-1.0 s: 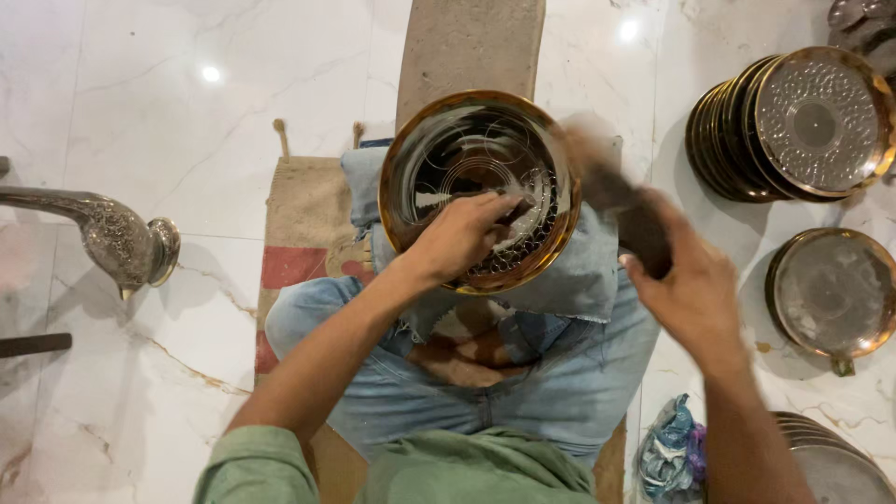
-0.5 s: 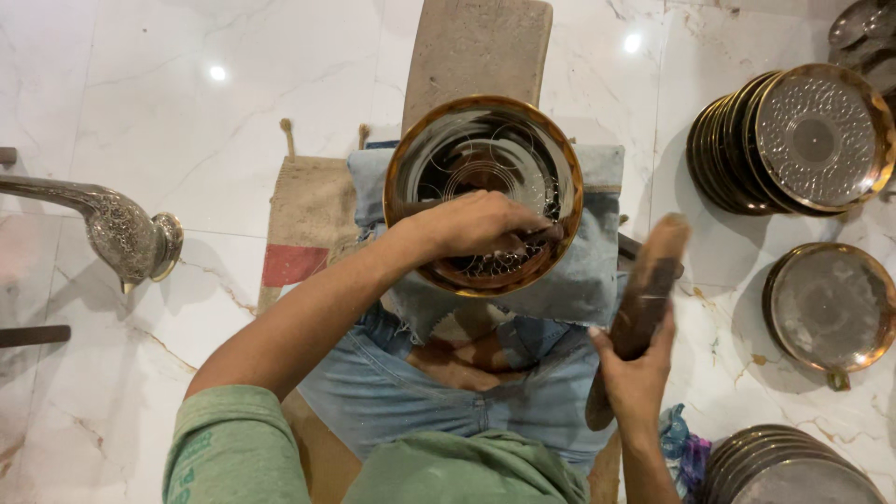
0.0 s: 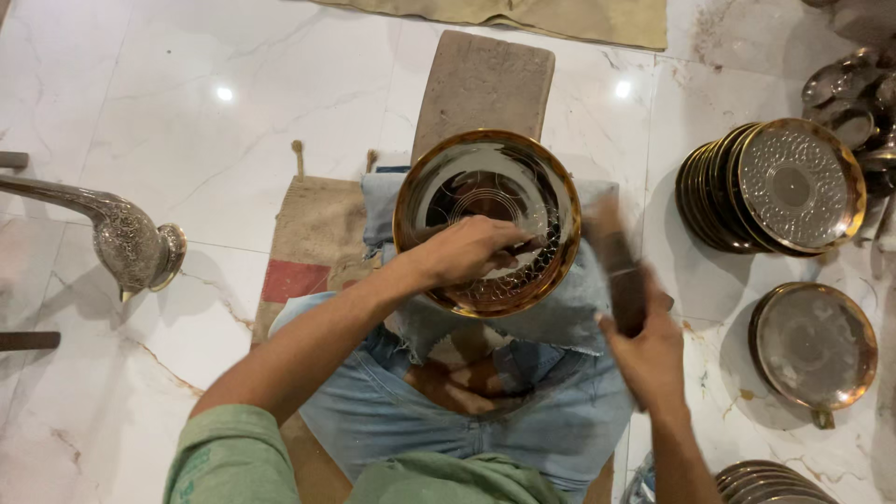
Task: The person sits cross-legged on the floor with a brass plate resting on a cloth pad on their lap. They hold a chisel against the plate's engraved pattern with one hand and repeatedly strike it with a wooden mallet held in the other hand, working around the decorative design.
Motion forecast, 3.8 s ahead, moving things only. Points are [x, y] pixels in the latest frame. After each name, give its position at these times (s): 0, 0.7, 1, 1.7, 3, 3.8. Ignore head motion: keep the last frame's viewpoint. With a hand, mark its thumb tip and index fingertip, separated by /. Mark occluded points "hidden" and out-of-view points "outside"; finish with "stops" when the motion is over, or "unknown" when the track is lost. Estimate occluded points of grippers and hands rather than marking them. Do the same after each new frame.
long wooden mallet: [627, 301] [604, 221] [595, 212] [611, 336] [593, 207] [608, 263]
small metal chisel: [525, 246] [458, 232] [463, 232] [527, 244] [459, 229] [495, 225]
left hand: [513, 267]/[534, 241] [480, 237]/[463, 221] [480, 235]/[469, 221] [514, 263]/[541, 233] [478, 239]/[464, 216] [491, 244]/[506, 219]
right hand: [605, 320]/[639, 268] [575, 247]/[611, 168] [578, 222]/[529, 162] [591, 348]/[637, 299] [577, 234]/[587, 152] [601, 292]/[620, 218]

